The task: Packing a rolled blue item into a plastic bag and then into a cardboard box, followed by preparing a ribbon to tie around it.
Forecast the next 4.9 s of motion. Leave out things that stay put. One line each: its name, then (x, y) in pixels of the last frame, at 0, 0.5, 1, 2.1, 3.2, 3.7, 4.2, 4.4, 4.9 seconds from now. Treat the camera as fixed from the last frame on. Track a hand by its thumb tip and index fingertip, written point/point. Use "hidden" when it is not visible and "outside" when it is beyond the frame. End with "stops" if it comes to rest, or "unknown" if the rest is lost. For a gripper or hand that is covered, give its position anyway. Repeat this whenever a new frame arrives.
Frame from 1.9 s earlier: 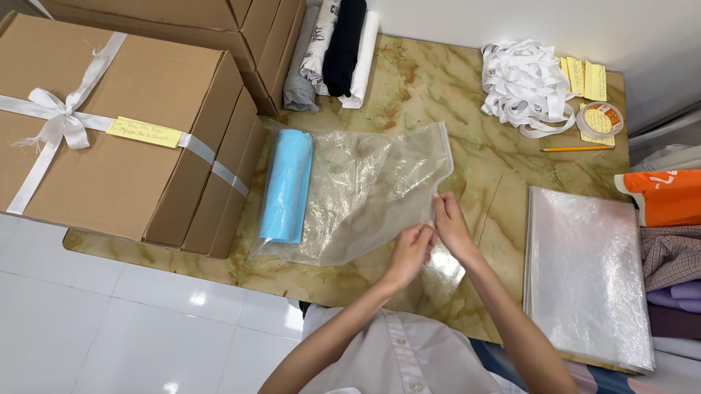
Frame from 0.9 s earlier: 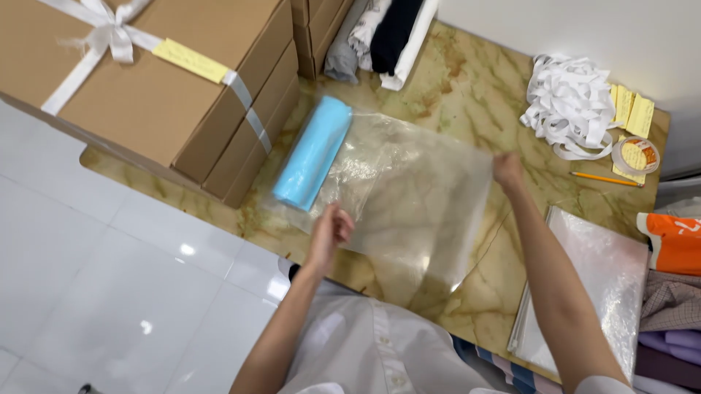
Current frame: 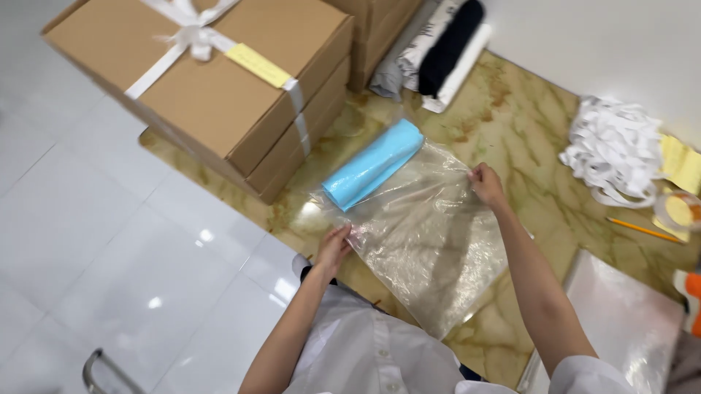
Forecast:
clear plastic bag with rolled blue cloth: (405, 206) (472, 223) (475, 215) (456, 213) (457, 210) (462, 206) (475, 198) (470, 199) (463, 204)
left hand: (351, 222)/(350, 226) (405, 156)/(403, 152) (417, 139)/(413, 150) (379, 214)/(371, 214) (431, 160)/(406, 165) (426, 155)/(424, 149) (451, 161)/(445, 143) (464, 203)/(477, 179) (429, 207)/(436, 187)
right hand: (469, 171)/(472, 173) (589, 233)/(589, 238) (584, 222)/(581, 226) (520, 276)/(513, 279) (532, 205)/(527, 216) (521, 219)/(528, 220) (500, 211)/(535, 199) (458, 206)/(482, 180) (462, 233)/(475, 210)

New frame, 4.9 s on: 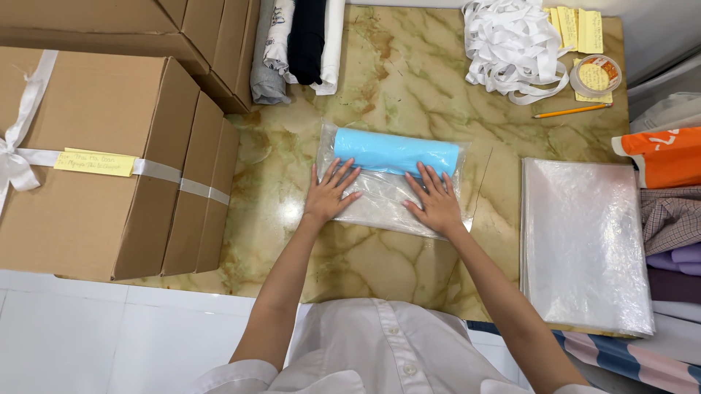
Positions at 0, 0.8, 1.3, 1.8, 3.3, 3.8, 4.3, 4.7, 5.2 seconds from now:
clear plastic bag with rolled blue cloth: (391, 175) (391, 171) (391, 175) (393, 173) (312, 190) (278, 193) (281, 206) (268, 214) (268, 214)
left hand: (361, 194)/(360, 170) (372, 206)/(377, 181) (355, 201)/(351, 174) (342, 187)/(329, 175) (311, 178)/(277, 173) (270, 181)/(237, 173) (294, 169)/(268, 142) (191, 146)/(178, 110) outside
right hand: (402, 202)/(404, 174) (387, 203)/(380, 183) (419, 208)/(425, 184) (453, 200)/(464, 186) (455, 170)/(471, 156) (449, 184)/(465, 164) (456, 160)/(465, 139) (358, 83)/(364, 47) outside

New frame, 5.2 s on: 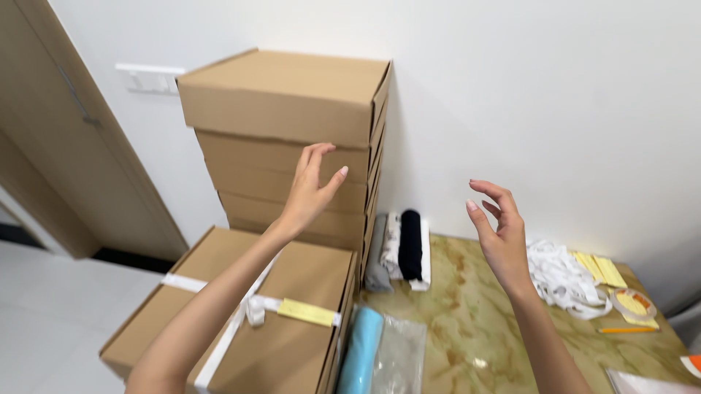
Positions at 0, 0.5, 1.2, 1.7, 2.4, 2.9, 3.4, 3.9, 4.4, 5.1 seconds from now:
plain brown cardboard box: (287, 93) (281, 97) (282, 92) (494, 142) (494, 315) (495, 326) (500, 334) (507, 364) (505, 338) (519, 348)
left hand: (347, 174)/(337, 150) (361, 160)/(344, 106) (339, 145)/(351, 90) (536, 236)/(562, 232) (430, 367)/(448, 331) outside/(474, 364) outside/(480, 389) outside outside/(494, 381) outside/(502, 392)
right hand: (468, 204)/(471, 185) (459, 196)/(464, 174) (492, 215)/(488, 193) (623, 234)/(620, 219) (609, 391)/(605, 368) outside/(599, 384) outside/(612, 380) outside (617, 378)/(615, 377) outside

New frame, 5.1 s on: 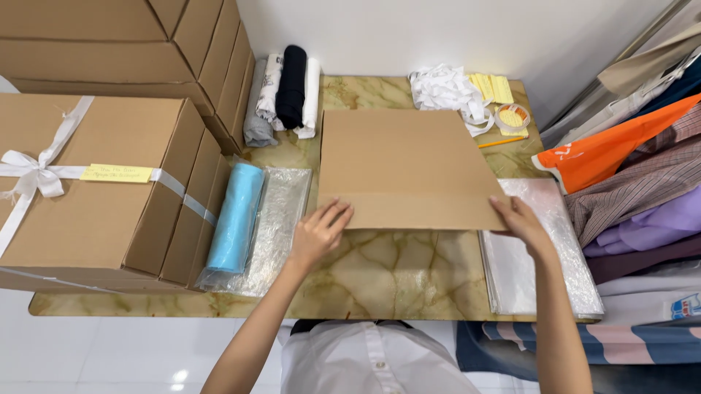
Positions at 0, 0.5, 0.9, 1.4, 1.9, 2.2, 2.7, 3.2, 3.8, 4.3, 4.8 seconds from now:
plain brown cardboard box: (403, 175) (403, 161) (402, 138) (394, 119) (397, 126) stops
left hand: (340, 221)/(353, 211) (338, 74)/(340, 69) outside outside (308, 80)/(307, 66) (285, 184)/(284, 174) (240, 244)/(209, 265) (230, 253)/(215, 288) (234, 253)/(210, 290) (236, 252)/(210, 284) (231, 250)/(205, 299)
right hand: (490, 196)/(498, 200) (564, 90)/(549, 94) (532, 35)/(547, 22) (506, 8)/outside (477, 62)/(474, 52) (422, 148)/(418, 142) (365, 199)/(362, 193) (357, 214)/(354, 209) (349, 219)/(345, 215) (342, 224)/(338, 220) (344, 223)/(339, 220)

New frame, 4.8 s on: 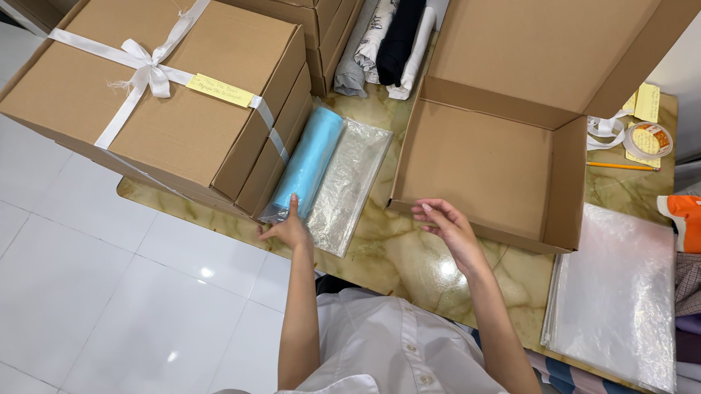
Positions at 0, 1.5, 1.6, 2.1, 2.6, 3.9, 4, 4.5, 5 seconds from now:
clear plastic bag with rolled blue cloth: (323, 175) (330, 173) (328, 175) (343, 180) (428, 191) (449, 172) stops
plain brown cardboard box: (504, 115) (504, 115) (504, 115) (504, 115) (504, 115) (499, 108) (496, 110) (487, 132) (465, 141)
left hand: (298, 193)/(262, 229) (310, 188)/(290, 199) (303, 186)/(290, 197) (272, 211)/(283, 208) (358, 161)/(360, 169) (437, 51)/(420, 60) (426, 55)/(419, 57) (407, 88)/(402, 86) (377, 119)/(369, 133)
right hand: (425, 206)/(418, 200) (416, 213)/(408, 208) (414, 212)/(407, 207) (408, 188)/(398, 190) (527, 142)/(485, 144) (557, 176)/(574, 159) (554, 179)/(568, 164) (543, 207)/(559, 190) (586, 183)/(556, 170)

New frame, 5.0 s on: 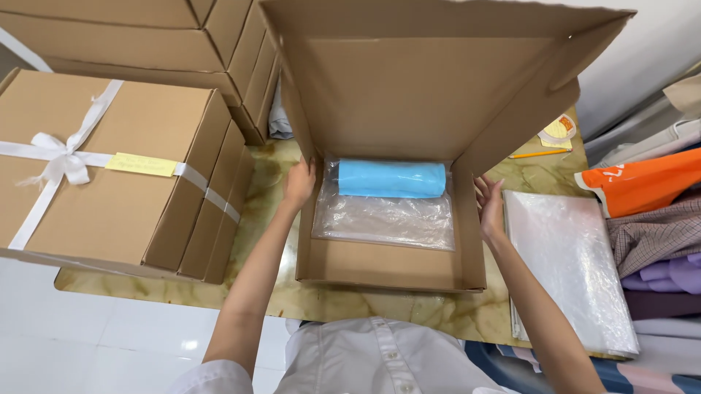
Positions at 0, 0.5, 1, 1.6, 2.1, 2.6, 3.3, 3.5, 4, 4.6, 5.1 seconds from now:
plain brown cardboard box: (396, 161) (396, 185) (390, 239) (386, 242) (385, 242) (383, 236) (382, 224) (381, 220) (383, 221) (374, 229) (384, 223)
left hand: (312, 157)/(309, 171) (320, 181)/(315, 180) (313, 189)/(308, 185) (295, 245)/(295, 227) (300, 257)/(287, 247) (300, 253)/(297, 260) (293, 252)/(290, 252) (291, 246)/(290, 245) (290, 251)/(290, 253) (293, 246)/(292, 256) (296, 241)/(294, 254)
right hand: (504, 178)/(481, 170) (501, 176)/(488, 171) (465, 220)/(462, 200) (480, 264)/(480, 237) (465, 275)/(480, 268) (461, 278)/(476, 283) (357, 293)/(346, 243) (354, 289)/(343, 241) (346, 277)/(346, 253) (459, 264)/(465, 264) (477, 253)/(478, 256)

